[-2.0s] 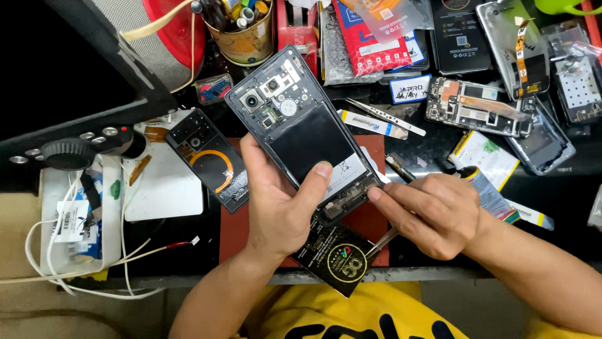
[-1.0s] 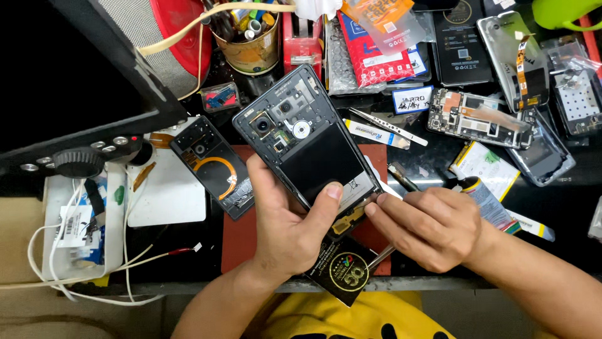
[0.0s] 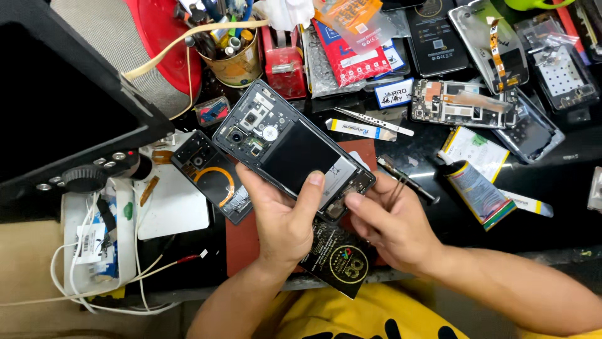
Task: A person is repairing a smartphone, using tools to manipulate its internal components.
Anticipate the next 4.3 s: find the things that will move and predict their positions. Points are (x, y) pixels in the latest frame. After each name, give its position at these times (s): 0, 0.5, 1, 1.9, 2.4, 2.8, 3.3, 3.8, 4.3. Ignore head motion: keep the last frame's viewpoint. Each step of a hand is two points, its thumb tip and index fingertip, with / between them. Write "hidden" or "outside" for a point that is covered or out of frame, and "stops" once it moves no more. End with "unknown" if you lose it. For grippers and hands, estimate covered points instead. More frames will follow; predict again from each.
opened smartphone with exposed battery: (293, 152) (379, 172) (359, 217) (343, 217) (344, 216) (346, 217) (345, 219) (350, 222) (365, 229)
long silver tweezers: (397, 190) (498, 95) (396, 126) (375, 136) (375, 134) (378, 134) (386, 135) (392, 135) (402, 126)
left hand: (313, 173)/(273, 146) (256, 172)/(346, 164) (331, 196)/(345, 185) (347, 193)/(329, 191) (349, 189)/(333, 189) (346, 187)/(333, 190) (339, 184)/(339, 190) (332, 185)/(338, 199) (337, 199)/(357, 187)
right hand: (350, 198)/(347, 194) (435, 120)/(431, 114) (364, 169)/(363, 162) (343, 177)/(351, 173) (343, 174)/(348, 171) (345, 175)/(351, 171) (351, 174)/(354, 167) (357, 176)/(360, 169) (368, 172)/(370, 170)

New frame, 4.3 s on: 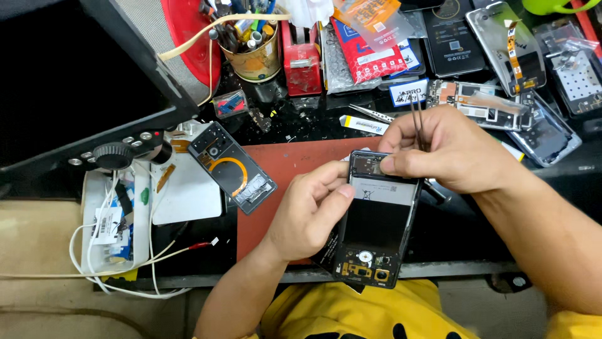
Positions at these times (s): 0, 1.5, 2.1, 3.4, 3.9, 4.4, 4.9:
opened smartphone with exposed battery: (377, 218) (310, 143) (321, 135) (311, 130) (312, 131) (316, 133) (309, 132)
long silver tweezers: (418, 121) (413, 168) (422, 155) (441, 201) (437, 201) (425, 217) (427, 225)
left hand: (352, 186)/(372, 177) (356, 188)/(359, 165) (372, 198)/(336, 138) (361, 179)/(326, 140) (360, 180)/(323, 138) stops
right hand: (382, 165)/(384, 163) (366, 192)/(367, 187) (383, 176)/(379, 172) (394, 178)/(394, 176) (391, 176)/(391, 173) (386, 186)/(387, 179) (391, 196)/(393, 187)

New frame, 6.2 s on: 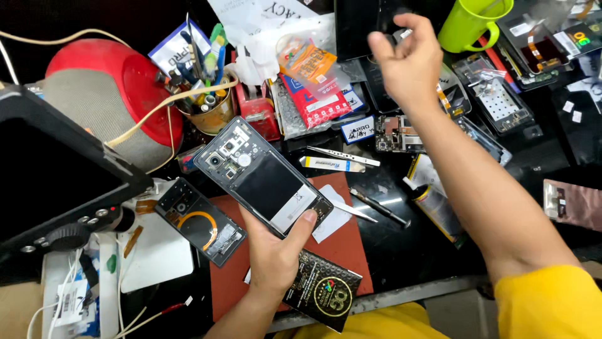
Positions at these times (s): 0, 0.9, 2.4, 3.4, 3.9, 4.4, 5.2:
opened smartphone with exposed battery: (262, 178) (260, 172) (311, 185) (320, 187) (320, 188) (376, 260) (284, 207)
slim pointed metal tweezers: hidden (395, 66) (388, 218) (383, 211) (392, 204) (389, 197) (365, 252)
left hand: (309, 214)/(271, 182) (304, 204)/(260, 170) (350, 237)/(320, 194) (345, 229)/(326, 189) (327, 223)/(323, 191) (343, 258)/(362, 220) (275, 195)/(265, 169)
right hand: (377, 37)/(394, 24) (375, 78)/(392, 59) (366, 229)/(363, 228) (363, 230)/(363, 227) (369, 223)/(363, 211) (369, 208)/(363, 202) (383, 256)/(375, 241)

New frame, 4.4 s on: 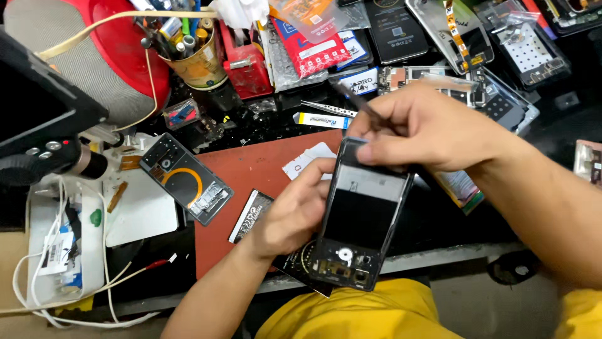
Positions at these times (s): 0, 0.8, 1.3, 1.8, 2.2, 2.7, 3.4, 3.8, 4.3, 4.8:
opened smartphone with exposed battery: (363, 215) (264, 156) (283, 179) (299, 192) (304, 196) (307, 202) (308, 205) (307, 207) (308, 209) (312, 211)
long silver tweezers: (344, 169) (344, 169) (344, 160) (386, 119) (354, 140) (362, 153) (359, 159) (356, 163) (356, 178) (353, 194)
slim pointed metal tweezers: (362, 106) (350, 204) (341, 202) stops
left hand: (320, 206)/(351, 171) (252, 141)/(243, 114) (283, 165)/(268, 139) (278, 162)/(289, 142) (296, 169)/(296, 147) (300, 174)/(302, 147) (298, 174)/(302, 151) (298, 175)/(301, 152) (300, 179)/(304, 159) (303, 182)/(309, 161)
right hand: (359, 157)/(353, 151) (378, 220)/(372, 204) (360, 178)/(345, 155) (357, 134)/(380, 115) (317, 153)/(321, 139) (325, 157)/(329, 151) (320, 161)/(325, 155) (319, 163)/(325, 158) (316, 170)/(319, 168) (312, 176)/(313, 172)

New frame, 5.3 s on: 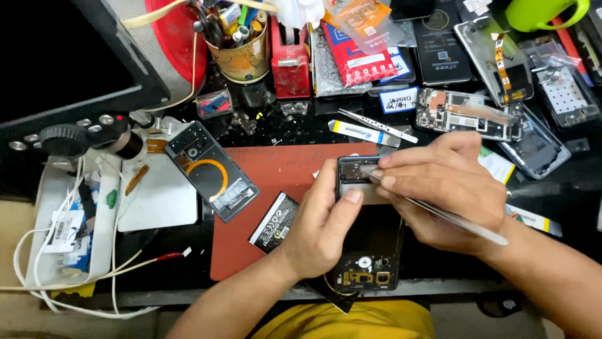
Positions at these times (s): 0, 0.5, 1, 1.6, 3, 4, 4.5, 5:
opened smartphone with exposed battery: (369, 223) (366, 223) (363, 224) (362, 225) (356, 205) (412, 149) (314, 147) (325, 141)
long silver tweezers: (435, 210) (473, 204) (432, 200) (420, 210) (421, 181) (427, 157) stops
black-handled craft knife: (401, 184) (401, 184) (401, 184) (401, 184) (401, 184) (401, 184) (401, 184) (424, 178)
left hand: (358, 191)/(364, 179) (346, 178)/(349, 191) (340, 176)/(350, 189) (339, 178)/(351, 187) (346, 176)/(344, 150) (262, 150)/(355, 154) (306, 153)/(304, 122) (322, 156)/(297, 118)
right hand: (382, 184)/(385, 187) (410, 193)/(421, 184) (375, 184)/(385, 187) (370, 191)/(378, 192) (420, 194)/(436, 182) (475, 140)/(493, 90) (394, 132)/(405, 114) (425, 194)/(420, 168)

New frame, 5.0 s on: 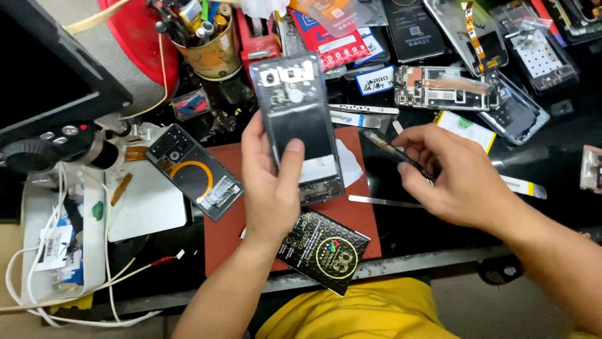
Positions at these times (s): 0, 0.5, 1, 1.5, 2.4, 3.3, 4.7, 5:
opened smartphone with exposed battery: (298, 129) (330, 145) (327, 144) (325, 143) (326, 143) (325, 142) (273, 109) (279, 105)
black-handled craft knife: (399, 154) (380, 170) (367, 165) (367, 169) (367, 167) (370, 170) (357, 179) (348, 176)
left hand: (296, 143)/(269, 109) (336, 161)/(337, 157) (326, 156)/(330, 156) (322, 153)/(331, 151) (328, 157)/(337, 154) (326, 158)/(334, 157) (284, 167)/(276, 111) (293, 168)/(285, 110)
right hand: (406, 171)/(399, 146) (383, 174)/(376, 161) (378, 176)/(370, 159) (381, 177)/(370, 164) (385, 173)/(373, 165) (388, 176)/(377, 166) (365, 185)/(362, 174) (362, 184)/(354, 163)

